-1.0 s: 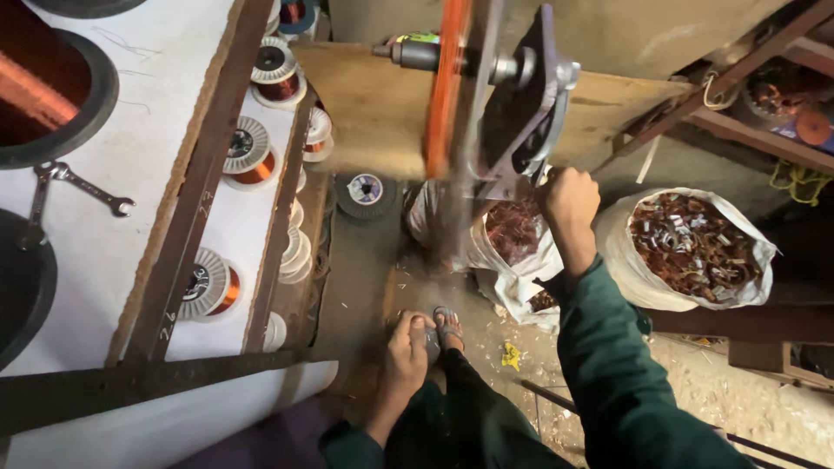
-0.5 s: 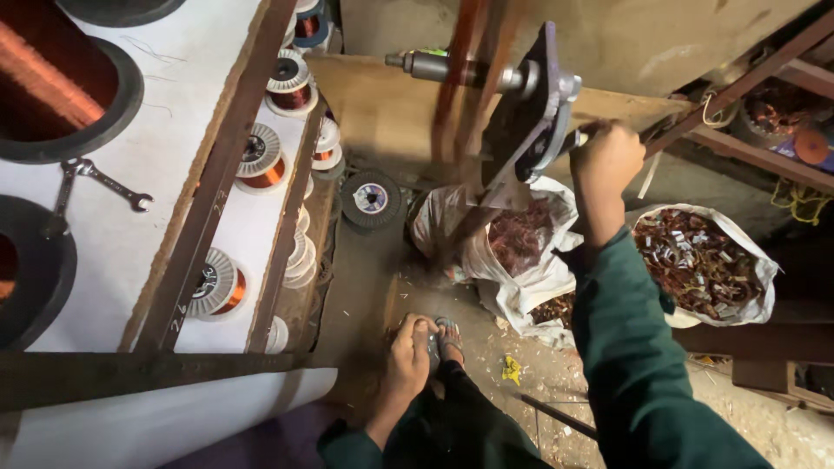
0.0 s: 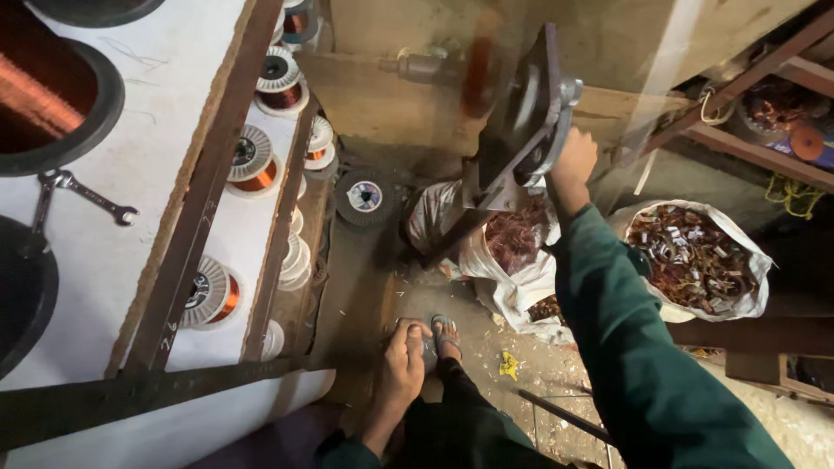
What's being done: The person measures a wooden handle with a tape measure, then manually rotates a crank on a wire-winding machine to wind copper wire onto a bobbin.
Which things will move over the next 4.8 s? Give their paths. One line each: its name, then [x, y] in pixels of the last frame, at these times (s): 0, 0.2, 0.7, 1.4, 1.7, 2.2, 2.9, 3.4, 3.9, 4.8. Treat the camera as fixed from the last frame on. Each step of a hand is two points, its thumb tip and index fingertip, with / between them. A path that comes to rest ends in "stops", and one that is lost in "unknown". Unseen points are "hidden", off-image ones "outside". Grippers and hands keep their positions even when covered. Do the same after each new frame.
wooden winding frame with copper wire coil: [482, 76] [471, 78] [470, 77] [483, 71] [476, 68] [468, 70] [473, 73] [459, 89] [465, 62] [457, 124]
winding machine crank handle: [560, 146] [550, 175] [575, 174] [567, 148] [555, 186] [576, 181] [579, 123] [567, 148] [559, 168] [578, 197]
left hand: [415, 329]/[425, 334] [415, 325]/[426, 329] [418, 328]/[428, 333] [415, 327]/[424, 331] [414, 326]/[425, 329] [413, 327]/[424, 331] [412, 327]/[422, 333] [411, 330]/[422, 334] [415, 327]/[423, 329] [421, 323]/[430, 311]
right hand: [557, 133]/[565, 138] [549, 163]/[557, 166] [585, 172]/[583, 162] [564, 134]/[571, 138] [554, 184]/[558, 180] [591, 170]/[585, 171] [583, 120]/[578, 118] [566, 139]/[568, 144] [559, 166]/[560, 167] [531, 254]/[487, 193]

